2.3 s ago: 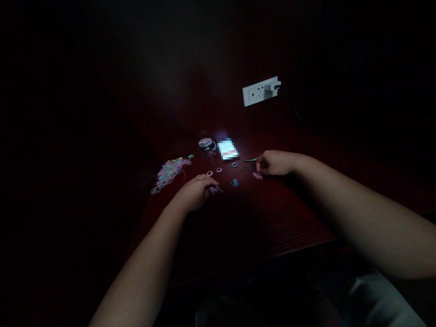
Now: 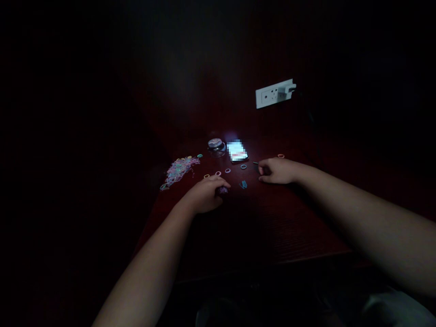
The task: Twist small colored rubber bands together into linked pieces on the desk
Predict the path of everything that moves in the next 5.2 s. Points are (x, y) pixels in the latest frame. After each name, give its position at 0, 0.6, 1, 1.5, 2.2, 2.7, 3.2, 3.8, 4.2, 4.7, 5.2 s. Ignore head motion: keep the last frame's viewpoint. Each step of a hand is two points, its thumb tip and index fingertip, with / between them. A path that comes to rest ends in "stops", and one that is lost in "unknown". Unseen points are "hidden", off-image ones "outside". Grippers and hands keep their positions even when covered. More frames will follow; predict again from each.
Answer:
left hand: (218, 198)/(231, 187) (217, 195)/(231, 188) (213, 190)/(223, 182) (186, 186)/(183, 177) (180, 179)/(179, 177) (180, 181)/(181, 179) (182, 174)/(184, 172) (240, 167)/(238, 164) (239, 173)/(240, 170) stops
right hand: (261, 179)/(263, 176) (261, 174)/(263, 176) (262, 174)/(264, 176) (263, 175)/(265, 176) (263, 174)/(265, 175) (263, 175)/(265, 175) (263, 172)/(264, 173) (244, 173)/(240, 169) (245, 172)/(243, 173) stops

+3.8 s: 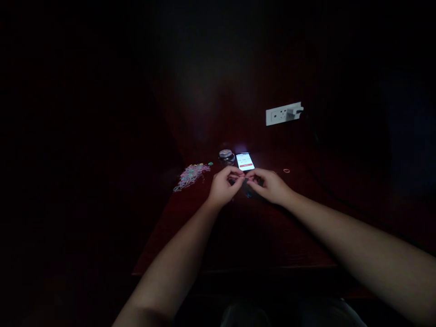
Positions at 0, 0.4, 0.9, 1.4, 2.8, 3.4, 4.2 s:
left hand: (244, 179)/(243, 175) (243, 184)/(244, 181) (244, 186)/(245, 180) (244, 187)/(245, 181) (242, 187)/(243, 186) stops
right hand: (248, 184)/(244, 180) (249, 183)/(247, 184) (249, 184)/(247, 185) (249, 185)/(246, 185) (249, 185)/(249, 187) (250, 186)/(249, 186) (254, 187)/(254, 188)

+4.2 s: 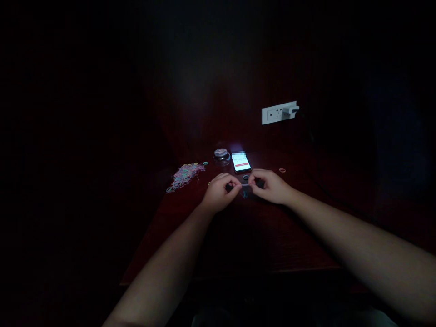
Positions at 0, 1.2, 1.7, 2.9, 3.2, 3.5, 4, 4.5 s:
small purple rubber band: (245, 185) (244, 187) (225, 189) hidden hidden hidden hidden hidden
left hand: (239, 186)/(240, 187) (239, 187)/(240, 189) (221, 188)/(222, 188) (214, 194)/(229, 191) (222, 196)/(232, 197) (222, 196)/(229, 198) (214, 190)/(226, 191) (221, 189)/(222, 189)
right hand: (253, 187)/(253, 189) (253, 181)/(254, 184) (261, 175)/(261, 178) stops

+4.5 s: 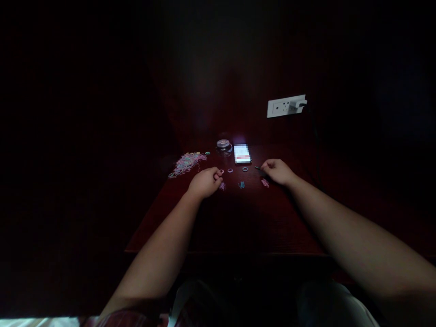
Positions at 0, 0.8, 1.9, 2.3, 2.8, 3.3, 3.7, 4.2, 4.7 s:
left hand: (220, 178)/(221, 177) (225, 184)/(220, 182) (225, 182)/(223, 182) (225, 182)/(223, 182) (225, 182)/(224, 182) (180, 172)/(183, 169) (178, 177)/(181, 170) (180, 178)/(182, 173) (179, 176)/(181, 174)
right hand: (262, 168)/(262, 171) (261, 168)/(263, 172) (261, 169)/(262, 172) (261, 173)/(259, 175) (260, 180)/(262, 181) (260, 177)/(262, 179) stops

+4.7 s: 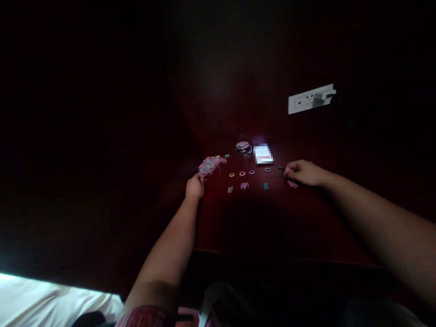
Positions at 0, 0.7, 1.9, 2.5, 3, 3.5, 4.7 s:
left hand: (202, 179)/(204, 178) (265, 167)/(265, 161) (266, 171)/(267, 165) (267, 173)/(267, 166) (266, 174)/(267, 167) (266, 175)/(268, 172) (264, 176)/(265, 175)
right hand: (285, 175)/(288, 178) (272, 173)/(270, 170) (273, 173)/(273, 174) (272, 174)/(272, 176) (273, 172)/(274, 174) (271, 172)/(274, 173) (273, 177)/(273, 177)

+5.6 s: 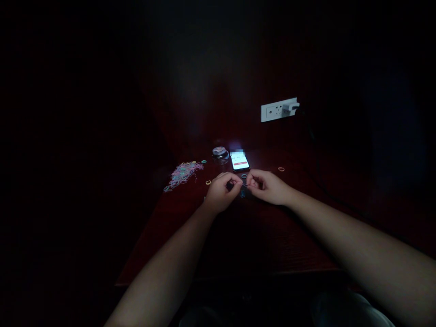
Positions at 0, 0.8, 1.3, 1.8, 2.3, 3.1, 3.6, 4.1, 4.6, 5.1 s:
small purple rubber band: (245, 185) (245, 185) (231, 183) (220, 190) hidden hidden hidden hidden hidden hidden
left hand: (241, 184)/(241, 185) (241, 185)/(242, 185) (226, 182)/(226, 183) (215, 190)/(217, 190) (213, 192)/(220, 184) (220, 200)/(230, 192) (221, 200)/(232, 193) (218, 199)/(228, 190) (219, 194)/(230, 194) (199, 186)/(199, 176)

